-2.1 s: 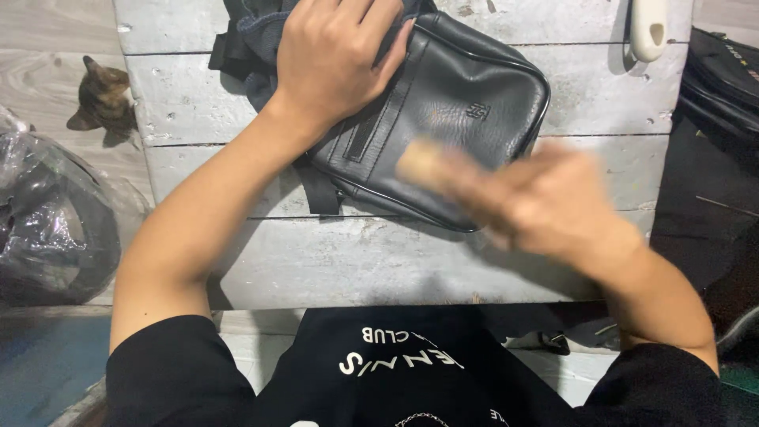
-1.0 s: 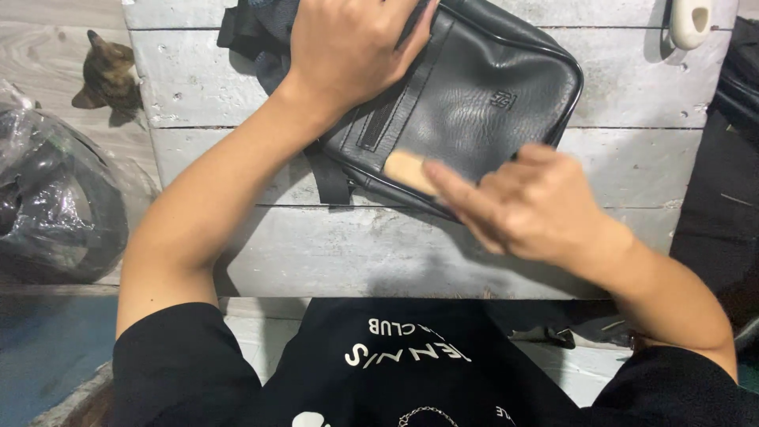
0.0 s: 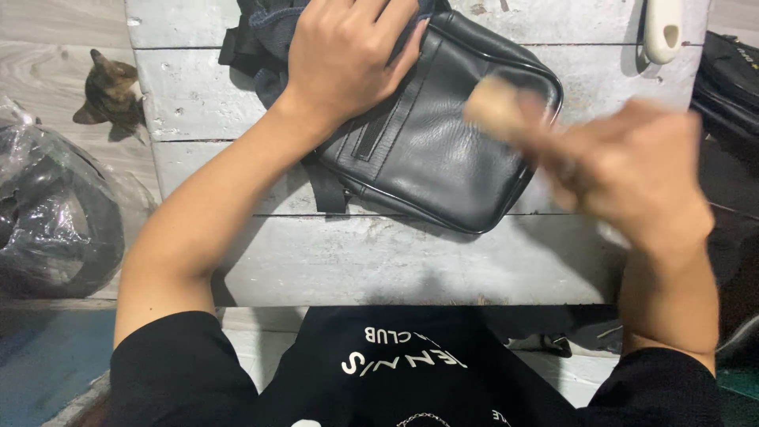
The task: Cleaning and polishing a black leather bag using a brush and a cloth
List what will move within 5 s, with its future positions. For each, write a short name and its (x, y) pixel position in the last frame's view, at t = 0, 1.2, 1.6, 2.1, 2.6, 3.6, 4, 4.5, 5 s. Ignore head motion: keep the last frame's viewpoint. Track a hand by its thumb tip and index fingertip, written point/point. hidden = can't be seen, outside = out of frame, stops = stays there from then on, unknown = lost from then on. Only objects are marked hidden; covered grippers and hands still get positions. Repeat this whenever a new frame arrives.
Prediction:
wooden brush: (512, 122) (478, 142) (495, 101) (457, 153) (446, 173) (431, 186) (424, 175) (494, 61) (443, 176)
dark blue-grey cloth: (275, 42) (279, 35) (276, 30) (279, 26) stops
left hand: (421, 20)/(400, 16) (410, 18)/outside (405, 7)/outside (403, 15)/outside (415, 17)/(397, 5) (397, 50)/(393, 9) (397, 50)/(399, 2) (400, 50)/(395, 7) (395, 51)/(394, 9)
right hand: (526, 124)/(509, 120) (499, 161)/(479, 127) (511, 122)/(501, 90) (472, 177)/(464, 142) (476, 188)/(449, 161) (454, 204)/(433, 169) (448, 186)/(423, 161) (505, 79)/(499, 45) (461, 190)/(440, 155)

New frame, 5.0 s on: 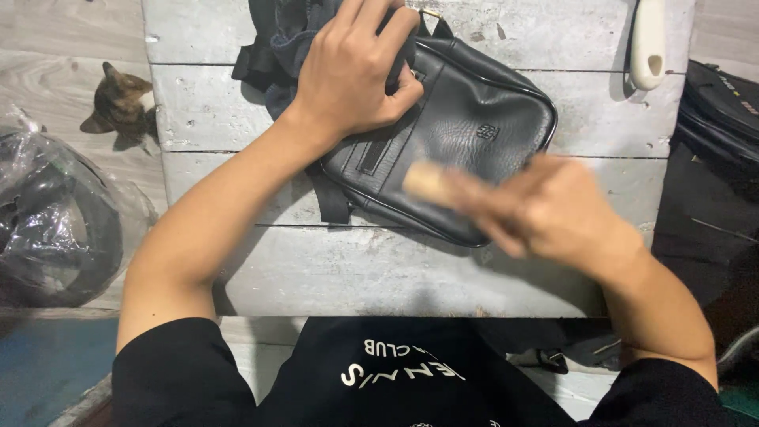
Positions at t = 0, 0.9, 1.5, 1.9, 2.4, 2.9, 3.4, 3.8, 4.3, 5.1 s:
wooden brush: (446, 190) (434, 207) (498, 110) (515, 98) (505, 122) (429, 211) (498, 127) (531, 115) (475, 216) (452, 164)
right hand: (463, 204)/(444, 169) (456, 218)/(438, 194) (510, 127)/(507, 97) (529, 111)/(528, 88) (528, 132)/(521, 103) (451, 226)/(436, 196) (522, 143)/(511, 111) (549, 128)/(541, 103) (503, 236)/(477, 198) (466, 186)/(456, 154)

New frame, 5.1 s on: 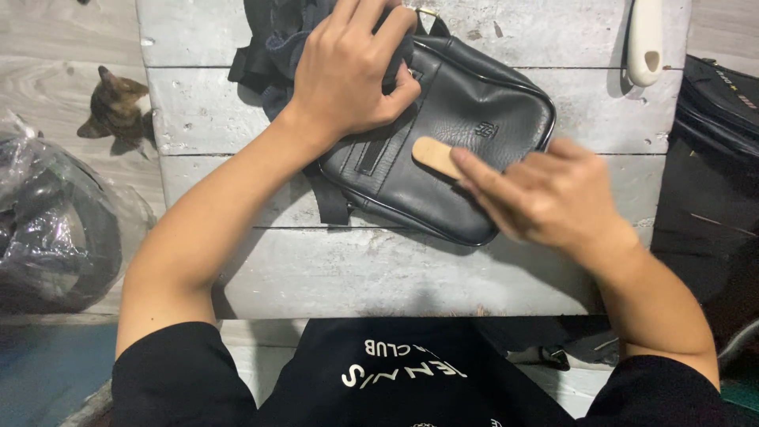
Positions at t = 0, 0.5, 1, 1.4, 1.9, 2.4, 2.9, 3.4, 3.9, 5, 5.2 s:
black leather bag: (433, 138) (433, 138) (431, 139) (429, 139) (430, 138) (431, 140) (433, 138) (435, 142) (435, 152) (440, 156) (442, 140)
wooden brush: (451, 164) (483, 99) (466, 89) (559, 112) (483, 117) (452, 178) (517, 43) (521, 53) (515, 56) (529, 48) (529, 51)
dark blue-grey cloth: (288, 47) (290, 49) (287, 51) (286, 50) (288, 47) (289, 50) (298, 46) (342, 73) (368, 81) (404, 83) (399, 112)
left hand: (402, 70)/(401, 35) (400, 71)/(402, 31) (400, 72)/(402, 31) (401, 72)/(403, 32) (402, 71)/(402, 32) (401, 76)/(405, 32) (405, 56)/(411, 31) (445, 104)/(442, 99) (477, 96)/(476, 105) (520, 120)/(531, 112) (497, 195)/(496, 189)
right hand: (465, 185)/(455, 154) (494, 114)/(482, 89) (482, 106)/(468, 74) (577, 134)/(566, 98) (495, 144)/(491, 101) (476, 198)/(449, 156) (539, 60)/(534, 38) (513, 74)/(526, 76) (506, 78)/(520, 72) (524, 66)/(531, 72) (522, 70)/(530, 70)

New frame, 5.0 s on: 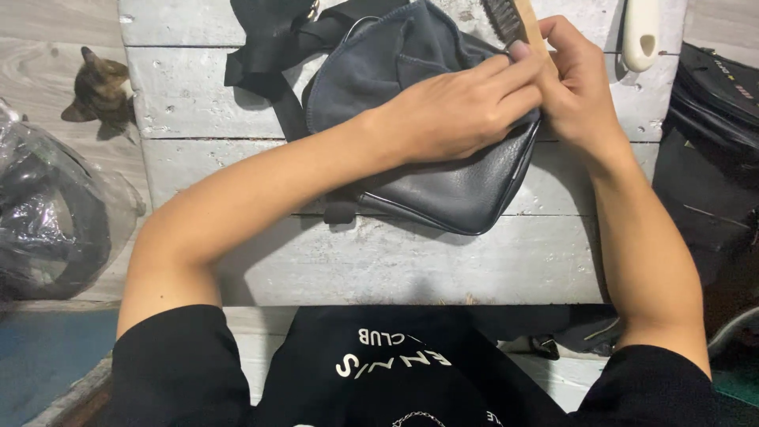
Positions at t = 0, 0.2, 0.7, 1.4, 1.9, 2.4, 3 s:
black leather bag: (429, 142) (432, 126) (435, 124) (433, 138) (437, 148) (448, 142) (447, 144)
wooden brush: (522, 30) (522, 33) (522, 38) (523, 34) (521, 39) (545, 57) (537, 51)
dark blue-grey cloth: (391, 65) (386, 96) (373, 109) (387, 109) (372, 69) (365, 75) (367, 78)
left hand: (510, 105)/(523, 97) (486, 182)/(485, 177) (423, 201)/(425, 195) (494, 179)/(488, 188) (464, 125)/(465, 124) (424, 182)/(418, 158) (431, 164)/(445, 147)
right hand: (517, 48)/(523, 55) (515, 52)/(522, 53) (510, 52)/(519, 55) (511, 52)/(522, 53) (506, 53)/(518, 54) (513, 44)/(547, 70) (512, 46)/(516, 47)

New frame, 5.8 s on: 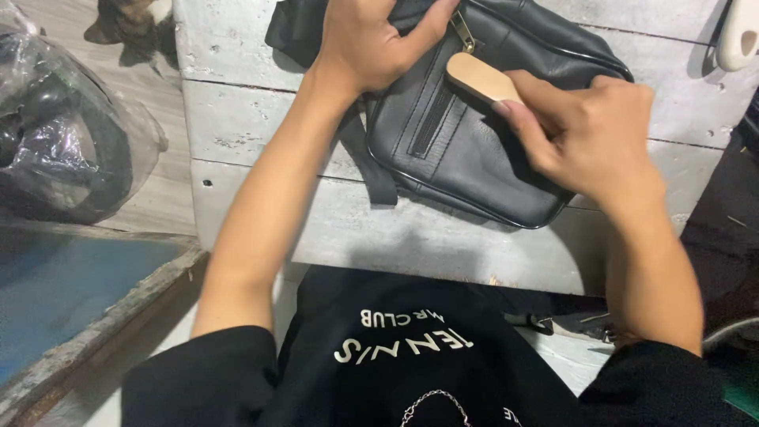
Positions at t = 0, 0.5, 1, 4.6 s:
right hand: (508, 102)/(515, 96) (522, 104)/(524, 82) (523, 109)/(518, 90) (500, 129)/(510, 120)

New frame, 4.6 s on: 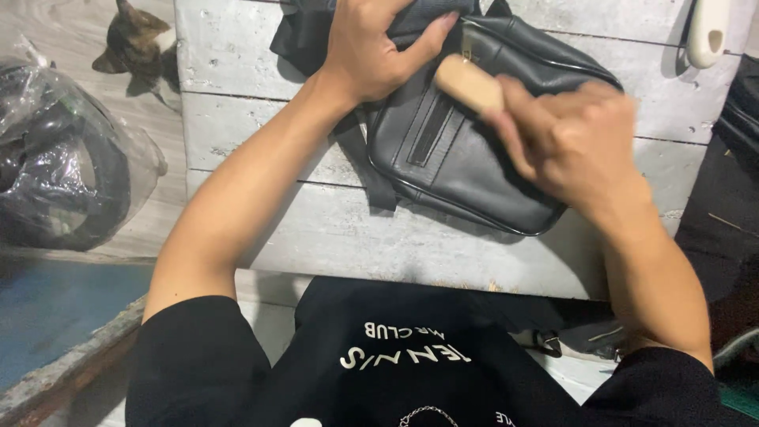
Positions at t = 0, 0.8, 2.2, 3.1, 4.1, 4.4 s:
wooden brush: (477, 90) (471, 79) (532, 29) (535, 24) stops
dark blue-grey cloth: hidden (422, 10) (388, 19) (396, 30) (364, 50) (435, 11)
right hand: (489, 122)/(498, 114) (487, 98)/(493, 76) (538, 59)/(558, 32) (540, 54)/(564, 35) (540, 56)/(566, 32) (543, 56)/(565, 42)

